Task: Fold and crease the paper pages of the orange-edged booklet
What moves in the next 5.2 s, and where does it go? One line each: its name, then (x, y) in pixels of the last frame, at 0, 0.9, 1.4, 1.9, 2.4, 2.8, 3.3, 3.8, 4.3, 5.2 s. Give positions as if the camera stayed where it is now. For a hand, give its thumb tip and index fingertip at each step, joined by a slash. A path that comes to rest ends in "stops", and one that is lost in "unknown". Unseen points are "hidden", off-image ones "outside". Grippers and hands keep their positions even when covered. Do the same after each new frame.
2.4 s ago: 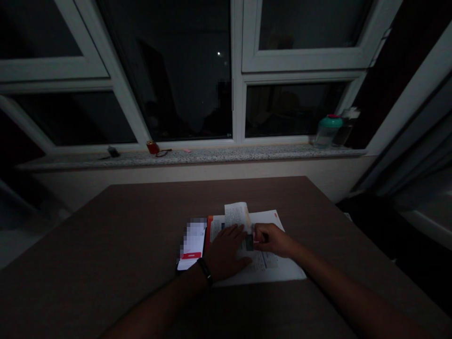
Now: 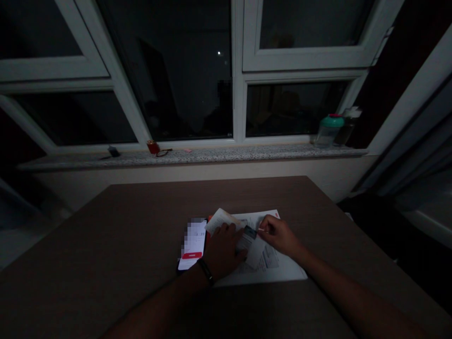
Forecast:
small pink eraser: (262, 230) (261, 229) (260, 234) (255, 239) (257, 234) (257, 229) (255, 237) (257, 233) (257, 237) (257, 243)
left hand: (247, 251)/(246, 232) (245, 256)/(252, 238) (248, 256)/(253, 252) (247, 256)/(252, 247) (248, 255)/(251, 250) (247, 256)/(253, 249) (246, 257)/(255, 246) (247, 257)/(256, 240) (248, 256)/(252, 249) (248, 256)/(253, 247)
right hand: (259, 232)/(263, 232) (259, 230)/(261, 231) (258, 234)/(263, 236) (253, 243)/(257, 243) (255, 235)/(260, 236) (256, 230)/(262, 234) (254, 241)/(260, 243) (256, 233)/(259, 235) (254, 242)/(255, 250) (257, 246)/(256, 250)

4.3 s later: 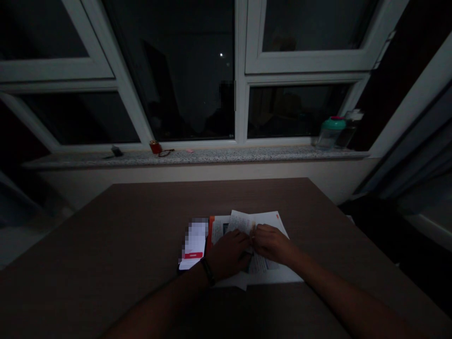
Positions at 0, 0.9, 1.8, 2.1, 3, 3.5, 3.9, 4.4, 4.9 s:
folded printed page with orange edge: (237, 248) (238, 248) (237, 249) (234, 261) (234, 263) (234, 263) (231, 267) stops
right hand: (255, 244)/(256, 251) (257, 247)/(257, 252) (258, 236)/(258, 238) (257, 245)/(256, 247) (258, 242)/(258, 245) (259, 231)/(259, 236) (259, 241)/(259, 245) (260, 233)/(260, 238) (262, 227)/(262, 231)

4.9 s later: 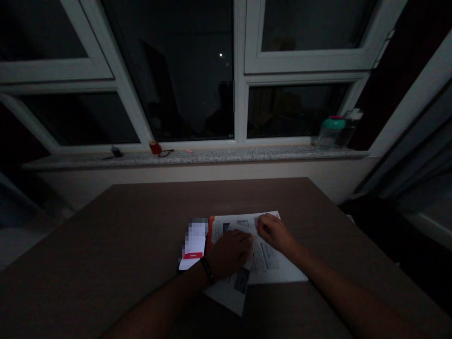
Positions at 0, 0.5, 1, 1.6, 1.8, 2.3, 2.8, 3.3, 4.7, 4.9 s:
folded printed page with orange edge: (232, 267) (233, 267) (233, 267) (256, 252) (253, 246) (259, 242) (254, 247) (249, 251) (236, 255) (232, 259)
left hand: (249, 253)/(255, 247) (248, 255)/(255, 247) (249, 255)/(256, 247) (245, 248)/(248, 233) (246, 248)/(246, 231) (244, 247)/(249, 235) (246, 250)/(248, 234) (241, 247)/(248, 233) (248, 259)/(253, 239) (248, 258)/(251, 248)
right hand: (262, 227)/(262, 231) (258, 240)/(259, 244) (262, 226)/(262, 229) (261, 231)/(262, 232) (260, 235)/(257, 235) (261, 230)/(260, 229) (260, 232)/(259, 231) (260, 229)/(260, 230) (257, 235)/(260, 240) (257, 241)/(258, 243)

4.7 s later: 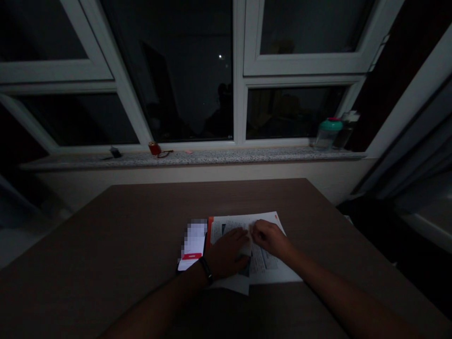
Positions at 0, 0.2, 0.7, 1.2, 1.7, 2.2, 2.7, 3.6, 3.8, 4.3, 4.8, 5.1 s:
folded printed page with orange edge: (235, 256) (231, 260) (229, 263) (230, 263) (238, 249) (238, 247) (242, 242) (246, 243) (246, 243) (246, 243) (244, 240) (243, 239)
left hand: (247, 260)/(252, 240) (247, 259)/(250, 249) (248, 258)/(248, 253) (248, 258)/(250, 251) (248, 258)/(250, 235) (246, 256)/(249, 234) (250, 255)/(245, 233) (237, 245)/(245, 229) (243, 248)/(245, 230) (251, 254)/(249, 230) (247, 248)/(243, 252) (248, 252)/(250, 241)
right hand: (256, 235)/(258, 240) (256, 242)/(257, 244) (258, 236)/(260, 240) (261, 227)/(261, 230) (256, 238)/(257, 240) (257, 242)/(258, 243) (260, 235)/(257, 234) (257, 261)/(248, 235) (256, 258)/(247, 235) (254, 253)/(248, 236) (252, 243)/(248, 233) (253, 240)/(249, 233)

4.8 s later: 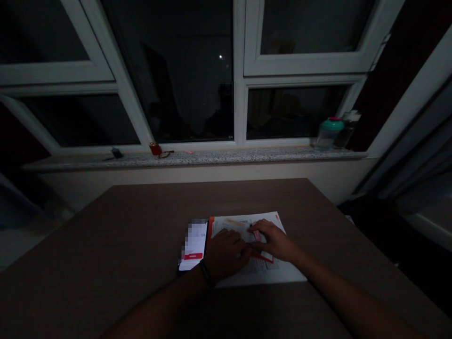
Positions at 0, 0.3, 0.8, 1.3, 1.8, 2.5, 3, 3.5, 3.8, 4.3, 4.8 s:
folded printed page with orange edge: (244, 240) (244, 239) (239, 237) (239, 238) (240, 240) (239, 236) (236, 240) (232, 238) (235, 234) (247, 239) (253, 243)
small pink eraser: (257, 234) (259, 233) (258, 234) (256, 235) (262, 226) (268, 223) (271, 219) (266, 226) (267, 226) (268, 222) (260, 231)
left hand: (248, 248)/(244, 252) (249, 251)/(251, 241) (243, 248)/(247, 233) (247, 245)/(246, 227) (248, 253)/(253, 244) (246, 256)/(256, 235) (246, 255)/(250, 236) (246, 250)/(247, 233) (246, 248)/(244, 233) (251, 261)/(256, 241) (238, 235)/(239, 222)
right hand: (253, 243)/(249, 233) (253, 240)/(250, 233) (254, 265)/(246, 235) (251, 243)/(250, 236) (258, 227)/(257, 226) (266, 223)/(261, 223) (271, 223)/(265, 216) (265, 230)/(260, 226) (264, 230)/(260, 225) (264, 225)/(260, 221) (259, 237)/(251, 228)

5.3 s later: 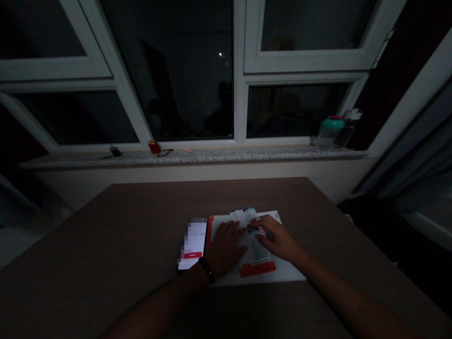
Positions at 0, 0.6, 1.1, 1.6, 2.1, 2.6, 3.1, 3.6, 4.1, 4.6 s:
left hand: (244, 248)/(247, 230) (242, 248)/(243, 225) (240, 246)/(240, 224) (240, 247)/(246, 230) (247, 253)/(250, 235) (249, 259)/(251, 236) (249, 259)/(251, 236) (250, 257)/(251, 236) (248, 252)/(251, 235) (252, 257)/(258, 242)
right hand: (260, 236)/(251, 227) (260, 237)/(252, 229) (260, 238)/(250, 229) (259, 239)/(250, 229) (259, 239)/(249, 230) (259, 237)/(251, 228) (262, 227)/(261, 225) (262, 228)/(261, 224) (263, 230)/(261, 224) (261, 231)/(258, 224)

